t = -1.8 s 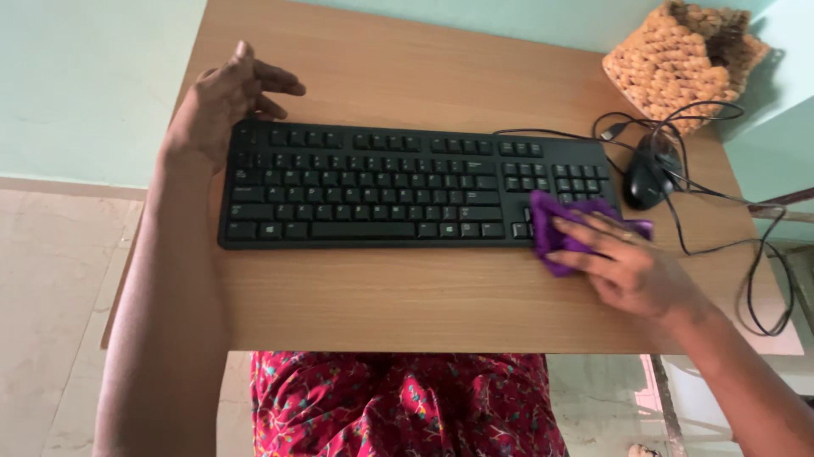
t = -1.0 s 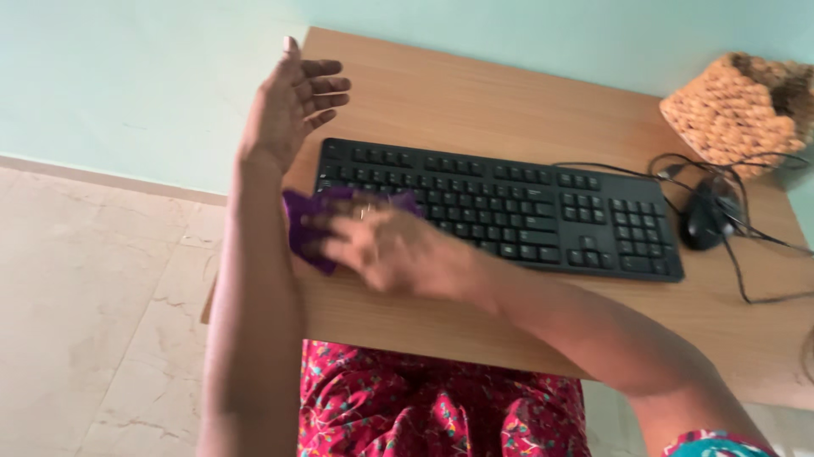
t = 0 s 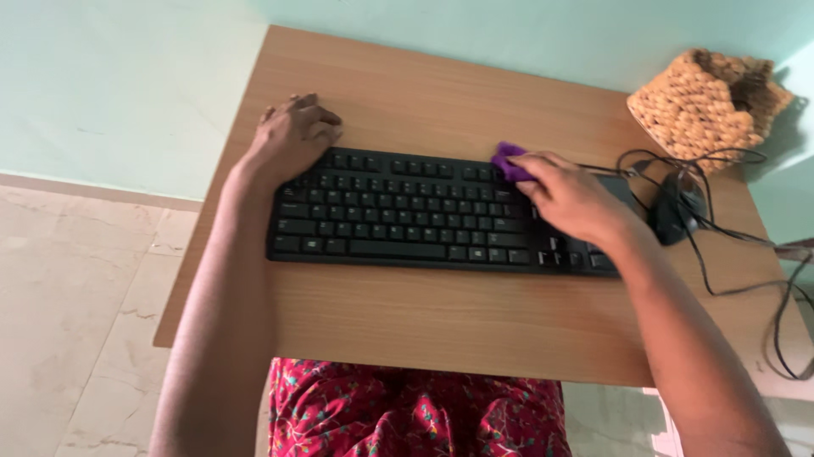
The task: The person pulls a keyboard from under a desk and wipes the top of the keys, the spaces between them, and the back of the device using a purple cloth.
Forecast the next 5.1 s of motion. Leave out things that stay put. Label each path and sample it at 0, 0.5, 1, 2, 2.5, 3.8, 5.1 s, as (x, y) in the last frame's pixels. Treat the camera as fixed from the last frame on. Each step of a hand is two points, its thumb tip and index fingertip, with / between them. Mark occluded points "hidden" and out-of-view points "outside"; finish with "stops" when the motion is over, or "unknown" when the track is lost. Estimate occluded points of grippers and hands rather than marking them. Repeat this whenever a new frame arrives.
purple cloth: (513, 163) (616, 177) (623, 218) (588, 175) (576, 182) (608, 206) (585, 175)
right hand: (521, 181)/(512, 155) (598, 192)/(618, 172) (618, 230)/(621, 213) (579, 176)/(596, 157) (593, 192)/(585, 170) (621, 197)/(631, 174) (613, 183)/(598, 166)

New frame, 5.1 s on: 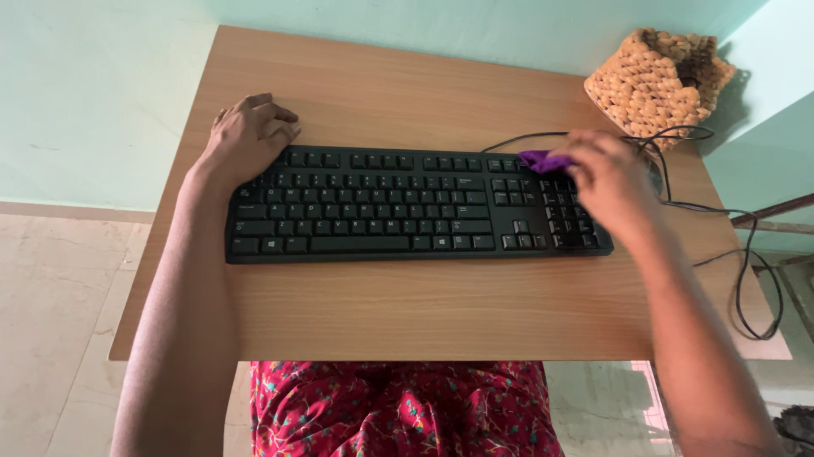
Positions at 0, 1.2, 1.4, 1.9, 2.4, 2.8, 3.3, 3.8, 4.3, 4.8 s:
purple cloth: (546, 161) (433, 155) (375, 145) (287, 149) (409, 158) (423, 164) (264, 160) (404, 165) (573, 163) (363, 148)
left hand: (295, 128)/(291, 120) (274, 99)/(280, 107) (228, 68)/(265, 87) (229, 67)/(270, 92) (267, 83)/(286, 107) (272, 84)/(287, 109) (247, 71)/(283, 102) (277, 90)/(290, 123) (254, 81)/(286, 116) (235, 66)/(280, 102)
right hand: (572, 167)/(557, 151) (413, 174)/(404, 159) (349, 169)/(345, 157) (290, 175)/(266, 166) (432, 157)/(404, 140) (438, 190)/(425, 165) (289, 184)/(279, 174) (435, 177)/(401, 172) (586, 167)/(575, 154) (393, 158)/(374, 140)

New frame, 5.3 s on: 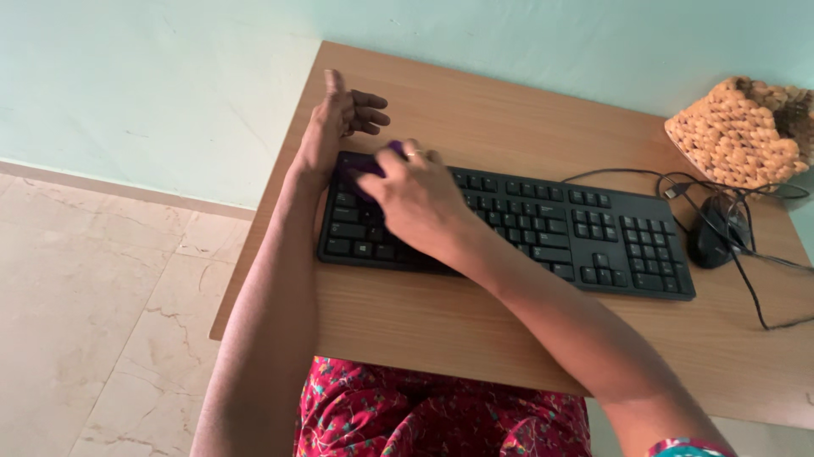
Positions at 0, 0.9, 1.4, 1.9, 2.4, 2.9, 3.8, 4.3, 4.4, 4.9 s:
purple cloth: (365, 168) (615, 208) (561, 209) (353, 179) (348, 213) (350, 224) (599, 282) (722, 294) (708, 278) (626, 201)
left hand: (334, 73)/(383, 106) (365, 93)/(381, 123) (358, 88)/(380, 119) (329, 74)/(365, 108) (362, 121)/(351, 127) (358, 124)/(354, 117) (359, 130)/(349, 123) stops
right hand: (389, 188)/(370, 181) (637, 215)/(614, 202) (583, 220)/(567, 205) (382, 197)/(369, 184) (363, 212)/(339, 220) (372, 241)/(345, 234) (607, 317)/(566, 285) (734, 320)/(721, 281) (720, 299)/(717, 266) (648, 223)/(633, 202)

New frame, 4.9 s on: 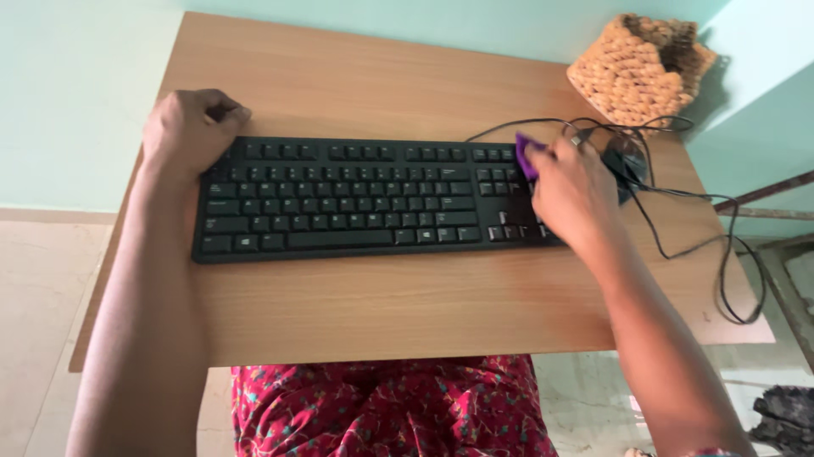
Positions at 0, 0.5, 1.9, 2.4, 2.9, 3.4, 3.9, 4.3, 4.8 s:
purple cloth: (527, 156) (532, 190) (241, 140) (297, 141) (387, 146) (417, 142) (509, 148) (431, 144) (265, 138)
left hand: (243, 115)/(233, 110) (250, 117)/(240, 113) (215, 66)/(237, 105) (229, 77)/(238, 115) (232, 79)/(240, 116) (233, 83)/(241, 119) (241, 85)/(247, 119) (236, 84)/(244, 117) (209, 63)/(236, 104)
right hand: (548, 175)/(533, 156) (549, 211)/(536, 187) (279, 142)/(267, 147) (326, 139)/(293, 144) (429, 143)/(378, 150) (443, 158)/(406, 148) (533, 172)/(510, 158) (443, 174)/(425, 161) (281, 177)/(253, 164)

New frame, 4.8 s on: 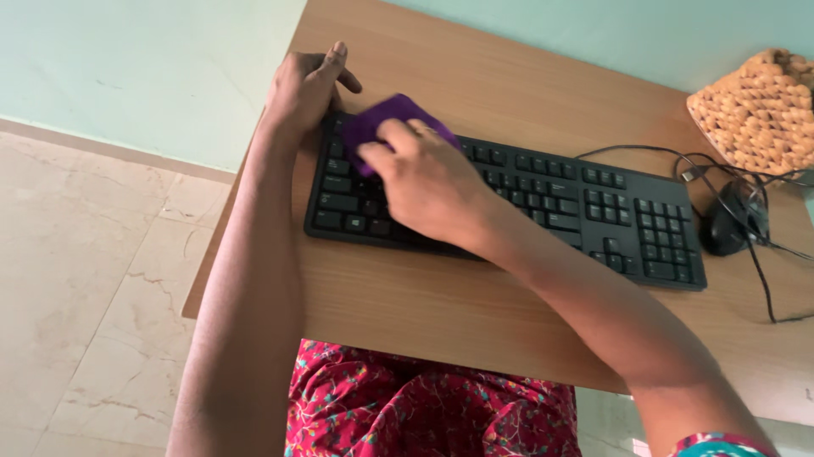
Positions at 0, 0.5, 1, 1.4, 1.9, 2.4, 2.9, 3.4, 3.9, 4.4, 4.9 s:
purple cloth: (388, 127) (335, 159) (356, 196) (461, 219) (607, 255) (604, 181) (602, 156) (613, 172) (468, 143) (542, 159) (533, 129)
left hand: (342, 44)/(351, 87) (333, 34)/(352, 88) (340, 38)/(356, 83) (363, 70)/(354, 95) (370, 77)/(359, 99) (368, 75)/(358, 101) (368, 77)/(357, 102) (370, 77)/(359, 103) (360, 82)/(353, 88) (368, 81)/(358, 96) (370, 79)/(358, 96)
right hand: (395, 168)/(369, 150) (369, 193)/(333, 191) (367, 261)/(333, 231) (459, 285)/(429, 245) (593, 308)/(575, 268) (615, 231)/(582, 201) (641, 194)/(595, 168) (637, 206)/(607, 188) (478, 184)/(452, 163) (556, 199)/(526, 173) (551, 168)/(517, 140)

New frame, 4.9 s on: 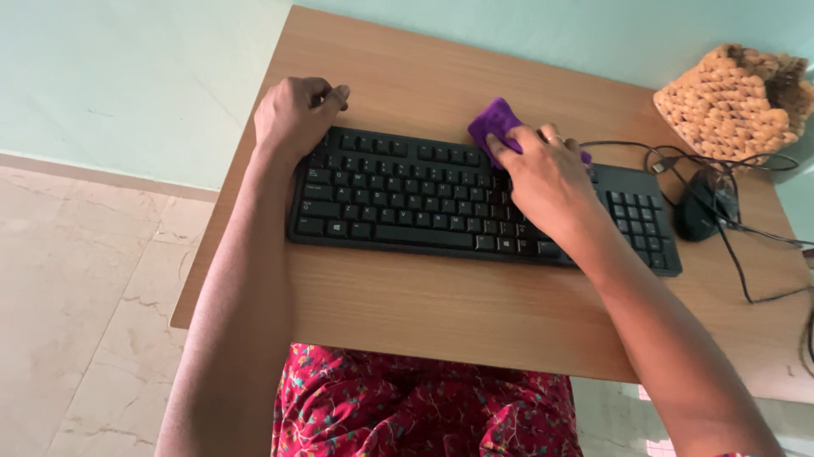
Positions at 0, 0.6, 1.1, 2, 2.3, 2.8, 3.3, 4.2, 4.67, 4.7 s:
purple cloth: (504, 131) (451, 132) (423, 143) (344, 117) (329, 158) (393, 232) (563, 256) (669, 189) (643, 201) (642, 209)
left hand: (344, 91)/(335, 108) (341, 89)/(337, 109) (325, 69)/(335, 100) (294, 39)/(329, 84) (289, 41)/(330, 84) (345, 85)/(339, 106) (352, 104)/(340, 111) stops
right hand: (524, 167)/(490, 142) (478, 158)/(450, 141) (426, 183)/(416, 169) (355, 158)/(339, 142) (327, 212)/(315, 197) (386, 298)/(365, 257) (541, 309)/(530, 263) (651, 218)/(647, 183) (615, 242)/(611, 198) (615, 249)/(611, 206)

